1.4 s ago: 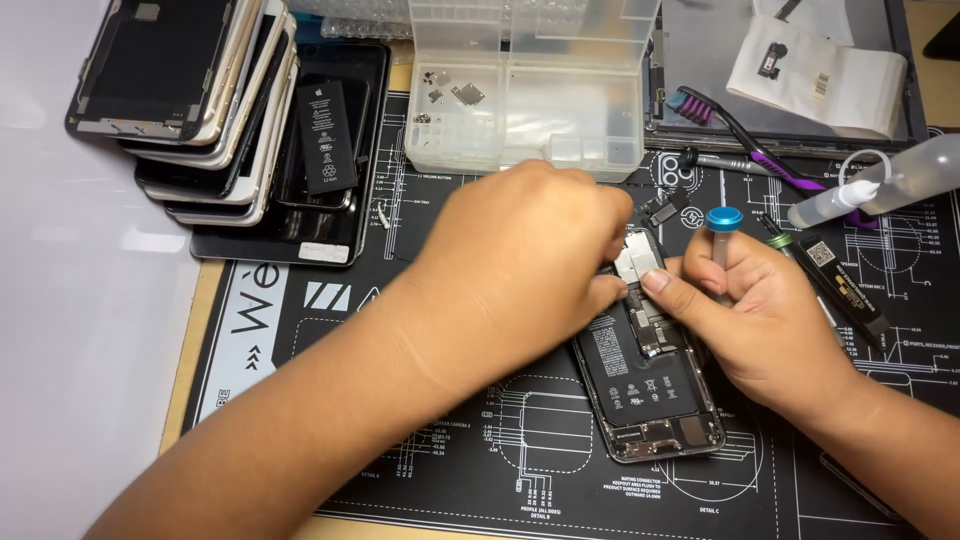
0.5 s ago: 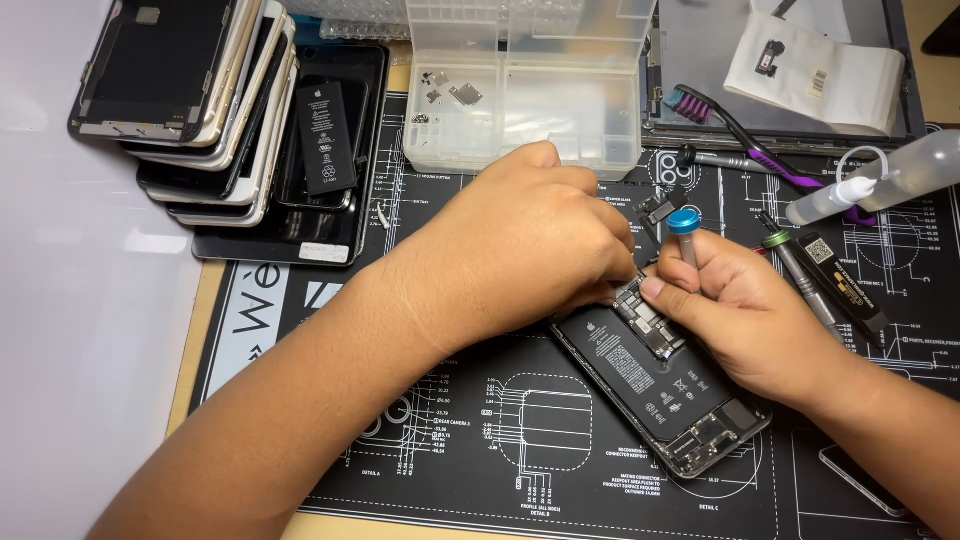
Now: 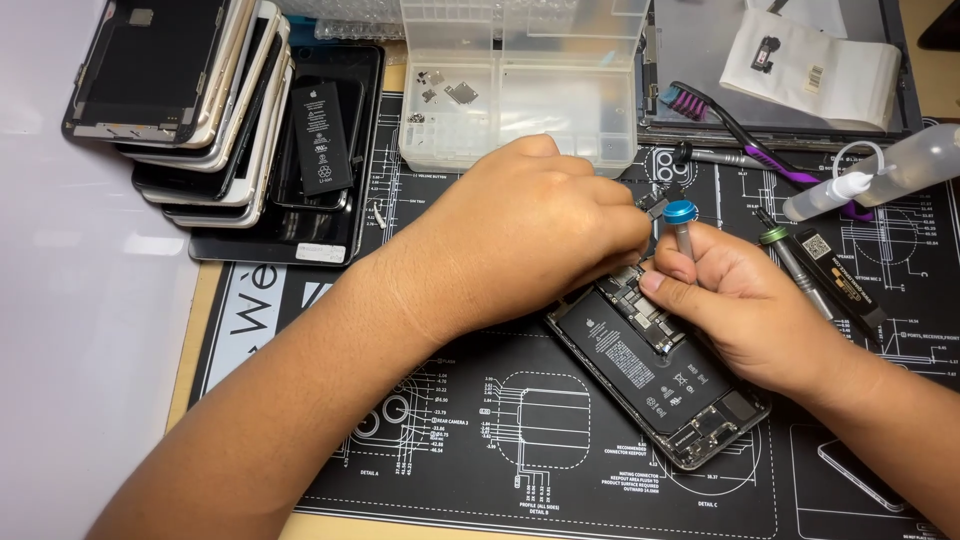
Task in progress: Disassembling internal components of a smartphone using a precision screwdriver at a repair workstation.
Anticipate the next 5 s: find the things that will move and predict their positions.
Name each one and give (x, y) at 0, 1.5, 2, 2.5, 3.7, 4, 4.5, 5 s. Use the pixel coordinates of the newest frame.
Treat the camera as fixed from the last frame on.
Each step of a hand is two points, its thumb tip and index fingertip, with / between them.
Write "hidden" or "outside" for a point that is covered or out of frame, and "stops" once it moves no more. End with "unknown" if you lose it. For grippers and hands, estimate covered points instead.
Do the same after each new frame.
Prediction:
blue-capped precision screwdriver: (686, 243) (696, 260) (694, 260) (693, 260) (703, 259) (717, 258) stops
left hand: (636, 254)/(596, 255) (505, 373)/(505, 351) (510, 354)/(500, 325) (471, 258)/(456, 267) (603, 239)/(643, 229) (617, 241)/(630, 230) (604, 298)/(628, 286) (598, 297)/(619, 287)
right hand: (646, 277)/(691, 283) (645, 290)/(707, 295) (633, 296)/(709, 298) (630, 291)/(707, 298) (640, 289)/(712, 296) (644, 281)/(720, 296) (648, 278)/(721, 292) (637, 289)/(715, 290)

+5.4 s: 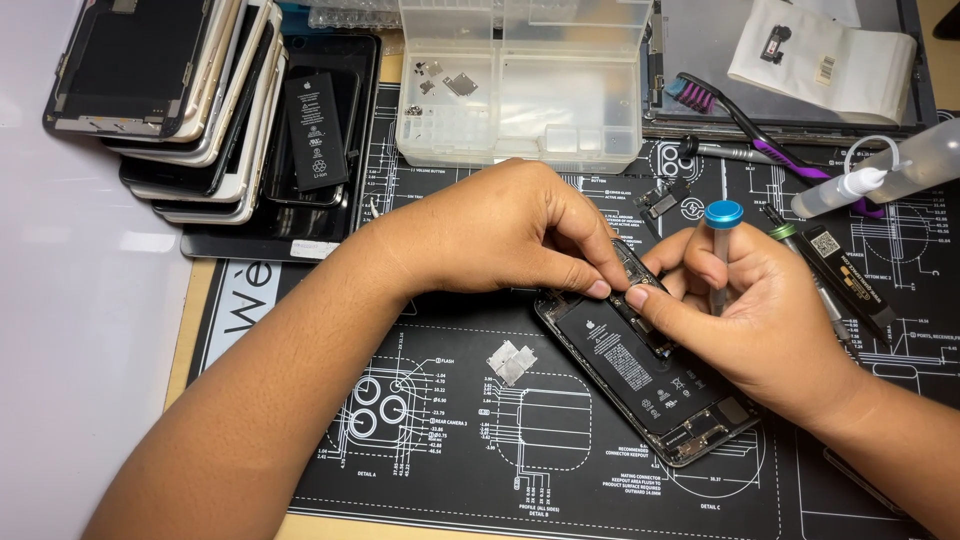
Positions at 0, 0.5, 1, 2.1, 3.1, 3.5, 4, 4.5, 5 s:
opened smartphone with exposed battery: (643, 354) (642, 355) (654, 364) (662, 340) (653, 336) (658, 336) stops
blue-capped precision screwdriver: (720, 252) (715, 253) (713, 258) (766, 244) (750, 238) (750, 239) (767, 243) stops
left hand: (602, 296)/(624, 286) (589, 294)/(611, 297) (615, 315)/(633, 302) (642, 271)/(686, 219) (643, 257)/(677, 220) (631, 252)/(673, 213) (650, 238)/(691, 210) (646, 236)/(685, 219) (619, 242)/(635, 246)
right hand: (639, 295)/(721, 291) (628, 304)/(714, 294) (625, 312)/(695, 298) (663, 290)/(754, 281) (659, 283)/(739, 275) (660, 280)/(740, 275) (670, 284)/(754, 279) stops

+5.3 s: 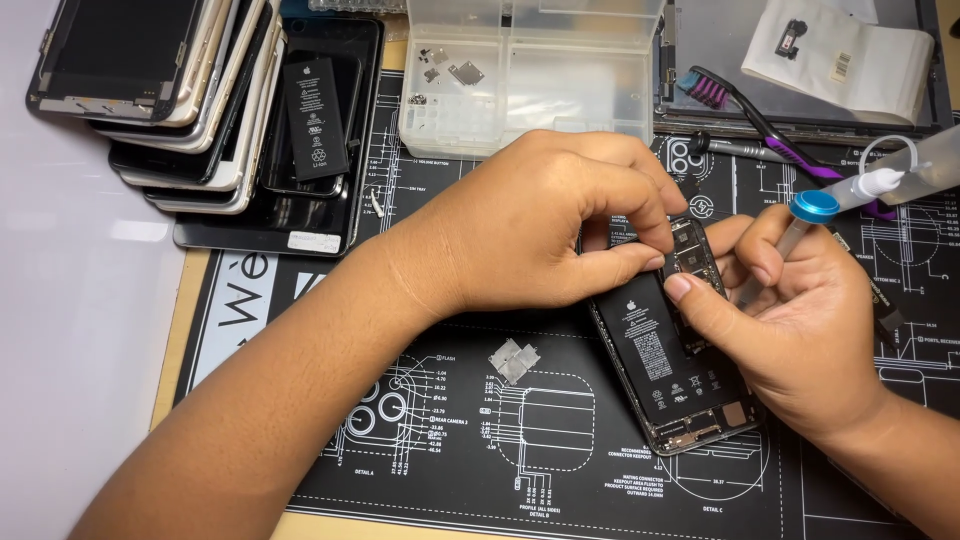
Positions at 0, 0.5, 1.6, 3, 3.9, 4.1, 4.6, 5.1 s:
blue-capped precision screwdriver: (782, 247) (778, 248) (779, 251) (765, 235) hidden hidden hidden hidden
left hand: (648, 257)/(654, 264) (641, 259)/(641, 263) (665, 266)/(654, 256) (669, 260)/(651, 252) (673, 255)/(659, 251) (672, 256)/(660, 251) (680, 256)/(662, 253) (646, 234)/(678, 217)
right hand: (679, 282)/(766, 285) (674, 284)/(765, 284) (682, 282)/(767, 293) (759, 237)/(748, 220) (704, 288)/(701, 259) (682, 292)/(681, 274) (683, 281)/(694, 293) (692, 280)/(702, 298)

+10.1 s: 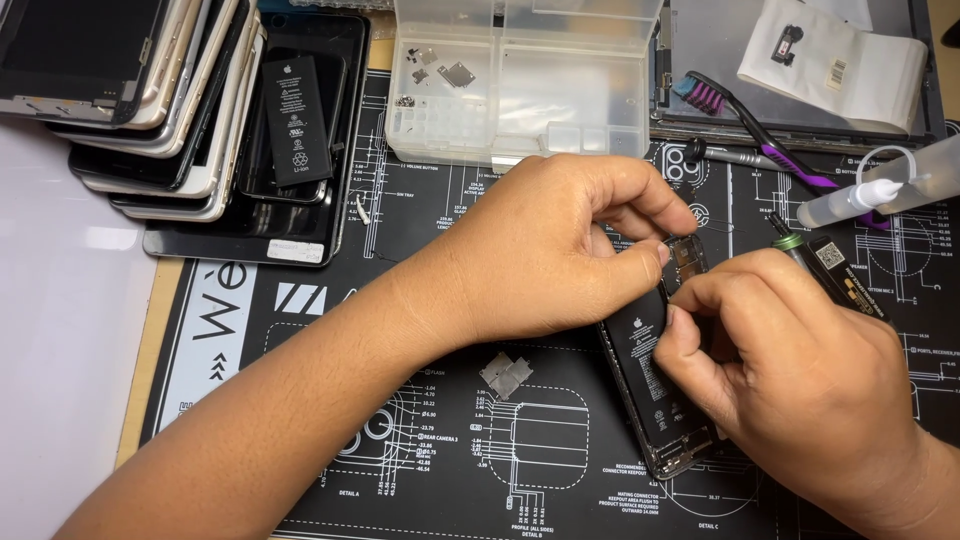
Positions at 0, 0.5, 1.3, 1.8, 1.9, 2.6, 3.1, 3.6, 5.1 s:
left hand: (653, 253)/(689, 237) (653, 251)/(687, 236) (655, 251)/(685, 240) (664, 253)/(679, 247) (645, 256)/(672, 256) (624, 278)/(653, 292) (616, 286)/(634, 299) (659, 289)/(651, 293) (674, 278)/(668, 259)
right hand: (687, 301)/(701, 317) (691, 303)/(704, 318) (682, 314)/(693, 310) (679, 312)/(690, 312) (678, 312)/(689, 308) (677, 317)/(684, 307) (668, 313)/(673, 316) (678, 309)/(699, 243) (678, 296)/(671, 287)

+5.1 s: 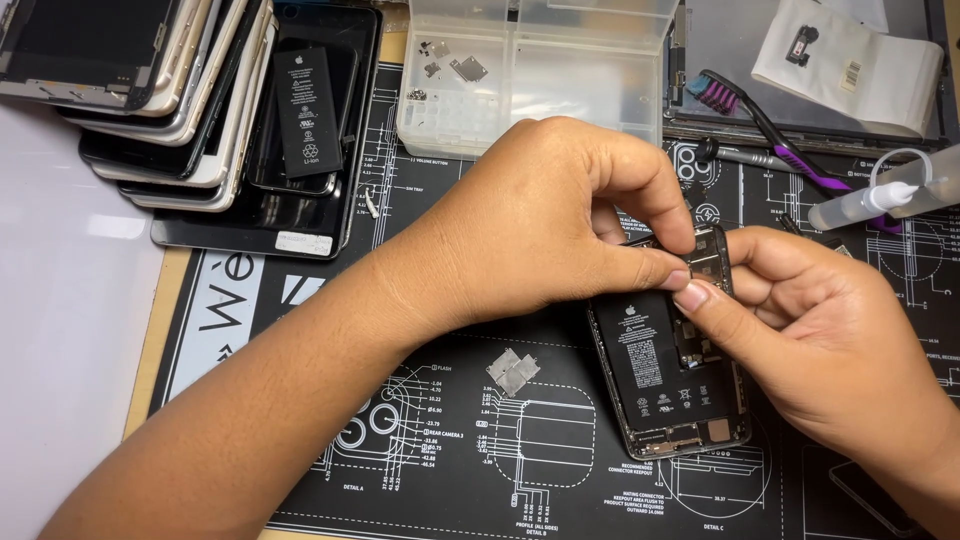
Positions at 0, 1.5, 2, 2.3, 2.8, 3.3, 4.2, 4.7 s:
opened smartphone with exposed battery: (667, 345) (731, 303) (730, 308) (722, 314) (724, 313) (745, 318) stops
left hand: (683, 275)/(678, 255) (706, 236)/(729, 233) (743, 256)/(722, 179) (761, 265)/(774, 198) (757, 266)/(780, 202) (781, 291)/(808, 203) (792, 314)/(822, 209) (784, 308)/(833, 207)
right hand: (685, 294)/(678, 285) (755, 282)/(770, 252) (758, 290)/(780, 266) (754, 291)/(780, 280) (756, 298)/(781, 280) (815, 287)/(798, 276) (832, 294)/(828, 317) (832, 294)/(836, 317)

